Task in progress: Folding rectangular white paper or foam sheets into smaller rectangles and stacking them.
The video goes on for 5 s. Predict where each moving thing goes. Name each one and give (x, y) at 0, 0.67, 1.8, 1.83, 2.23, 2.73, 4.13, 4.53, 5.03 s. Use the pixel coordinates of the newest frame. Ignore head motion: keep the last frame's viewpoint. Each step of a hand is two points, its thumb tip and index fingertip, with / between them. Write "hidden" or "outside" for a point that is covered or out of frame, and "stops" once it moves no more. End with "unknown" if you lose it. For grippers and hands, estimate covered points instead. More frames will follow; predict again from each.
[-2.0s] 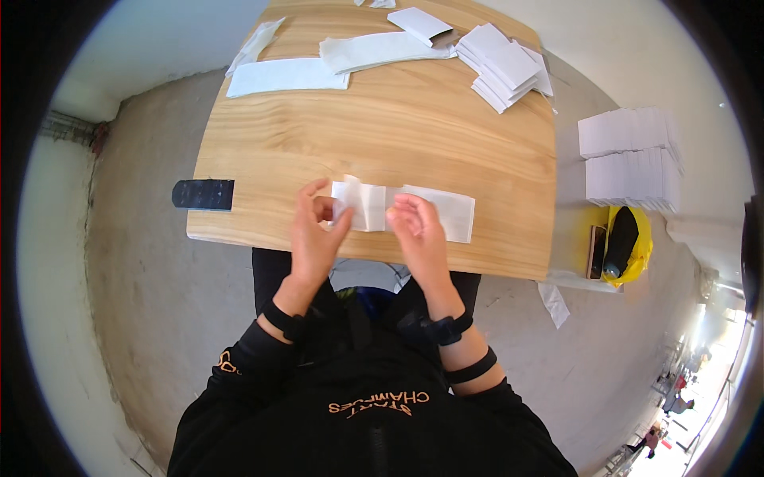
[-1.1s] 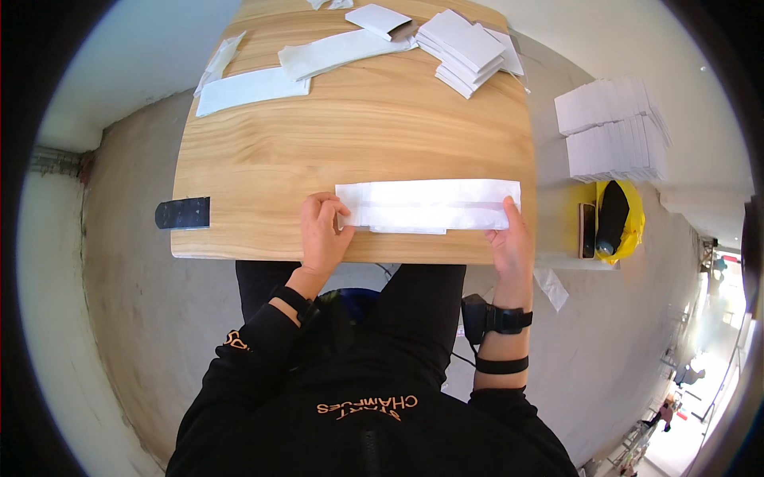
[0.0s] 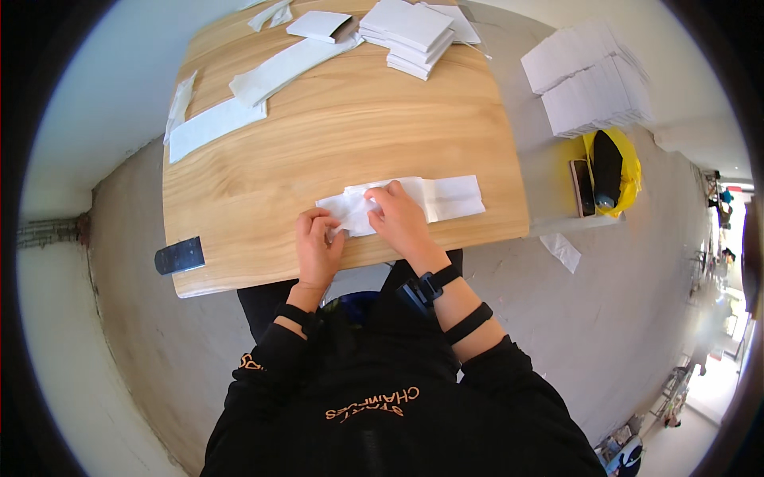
long white sheet: (406, 200) (381, 204) (402, 201) (403, 201) (408, 202) (414, 203) (385, 196) (384, 202) (384, 204)
left hand: (338, 234)/(335, 225) (300, 225)/(298, 225) (378, 242)/(359, 193) (381, 243)/(363, 193) (388, 247)/(367, 195) (388, 246)/(367, 194) (357, 208)/(357, 191) (362, 210)/(362, 202) (362, 220)/(348, 195)
right hand: (373, 210)/(372, 198) (360, 219)/(363, 191) (415, 196)/(426, 179) (415, 197)/(426, 179) (430, 201)/(438, 185) (481, 209)/(495, 205) (370, 223)/(376, 213) (422, 208)/(425, 194) (413, 212)/(418, 193)

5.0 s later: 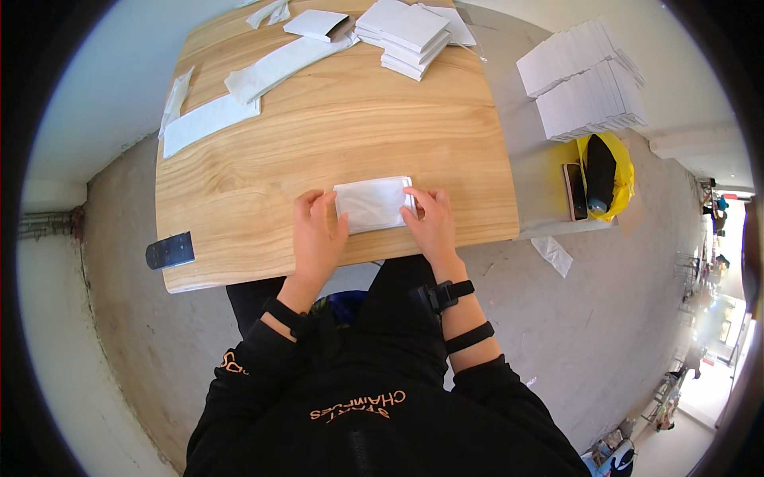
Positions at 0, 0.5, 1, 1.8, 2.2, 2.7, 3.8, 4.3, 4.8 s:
long white sheet: (374, 204) (384, 200) (359, 196) (362, 205) (360, 210) (374, 205) stops
left hand: (350, 219)/(337, 194) (391, 251)/(378, 196) (390, 248)/(380, 201) (386, 255)/(361, 200) (378, 245)/(353, 193) (220, 294)/(218, 292) (243, 318)/(239, 313) (282, 332)/(280, 332) (280, 351)/(280, 353)
right hand: (402, 212)/(407, 192) (412, 209)/(412, 192) (373, 181)/(382, 157) (373, 183)/(386, 156) (370, 178)/(385, 154) (495, 242)/(512, 235) (474, 321)/(483, 325) (468, 231)/(481, 231) (453, 210)/(465, 203)

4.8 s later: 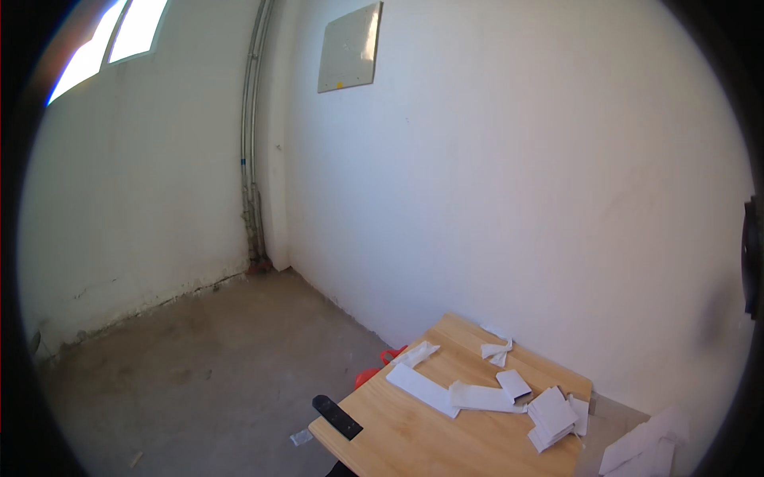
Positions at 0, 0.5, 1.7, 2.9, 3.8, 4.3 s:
left hand: outside outside (374, 476)/(369, 475) (352, 473)/(344, 474) outside (283, 476)/(280, 474)
right hand: outside outside outside outside (532, 418)/(553, 414) (543, 417)/(563, 415)

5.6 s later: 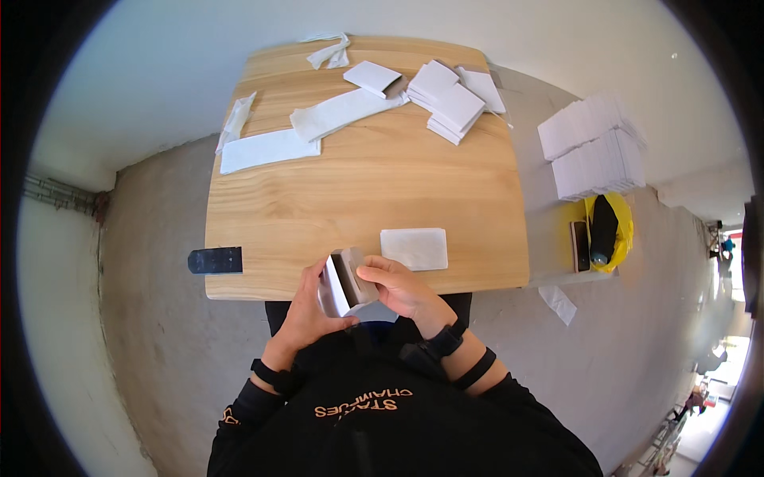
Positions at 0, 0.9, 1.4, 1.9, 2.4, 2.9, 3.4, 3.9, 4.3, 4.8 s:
stack of folded white sheets: (414, 249) (409, 249) (413, 250) (403, 268) (396, 301) (369, 293) (379, 299) (402, 271) (392, 271) (387, 285)
small white cardboard box: (341, 284) (320, 278) (312, 268) (303, 270) (303, 270) (303, 270) (303, 270) (307, 270) (319, 277) (320, 279)
left hand: (352, 321)/(327, 258) (323, 301)/(314, 255) (320, 290)/(311, 244) (381, 275)/(379, 246) (368, 297)/(378, 285) (337, 294)/(346, 280) (329, 293)/(341, 287) (321, 293)/(309, 243) (330, 303)/(321, 253) (335, 301)/(326, 252)
right hand: (360, 267)/(353, 268) (425, 252)/(439, 246) (427, 251)/(433, 241) (426, 268)/(421, 250) (418, 302)/(404, 273) (423, 284)/(417, 261) (402, 299)/(389, 281) (421, 279)/(413, 264) (412, 276)/(404, 263) (404, 289)/(398, 275)

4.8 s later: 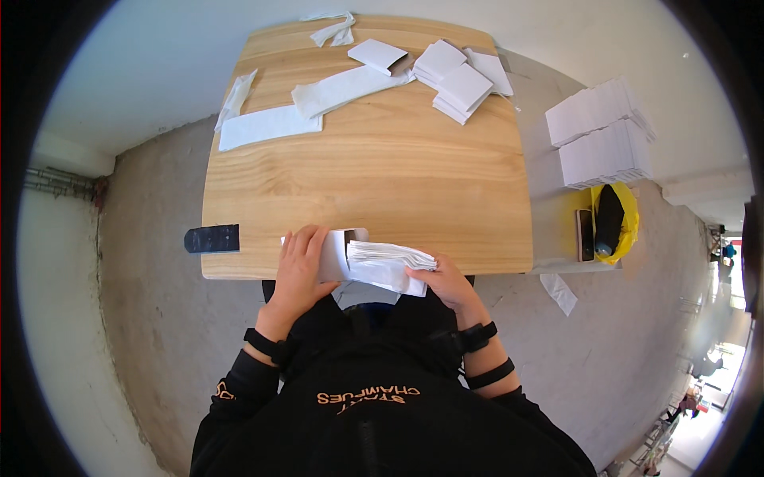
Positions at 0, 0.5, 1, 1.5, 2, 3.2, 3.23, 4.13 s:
small white cardboard box: (320, 256) (327, 257) (335, 244) (331, 242) (330, 245) stops
left hand: (335, 280)/(327, 228) (341, 277)/(341, 230) (343, 268)/(358, 225) (361, 273)/(369, 237) (365, 257)/(364, 241) (342, 270)/(345, 226) (343, 270)/(346, 226) (352, 274)/(367, 242)

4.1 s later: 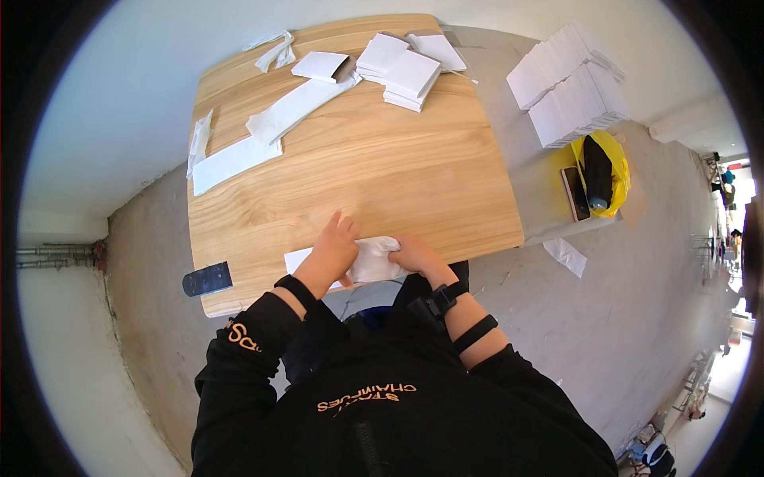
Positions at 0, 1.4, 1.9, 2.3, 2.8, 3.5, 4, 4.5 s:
small white cardboard box: (314, 266) (330, 262) (328, 262) (323, 261) (323, 263) (341, 264) (337, 257) (339, 250)
left hand: (341, 285)/(349, 250) (335, 286)/(329, 237) (336, 286)/(330, 236) (361, 296)/(367, 269) (359, 290)/(355, 241) (349, 281)/(342, 240) (346, 275)/(330, 234) unknown
right hand: (390, 258)/(382, 246) (379, 258)/(382, 234) (382, 255)/(390, 225) (388, 245)/(391, 224) (389, 246)/(392, 233) (374, 251)/(377, 244) (376, 248)/(384, 240) (380, 250)/(387, 245)

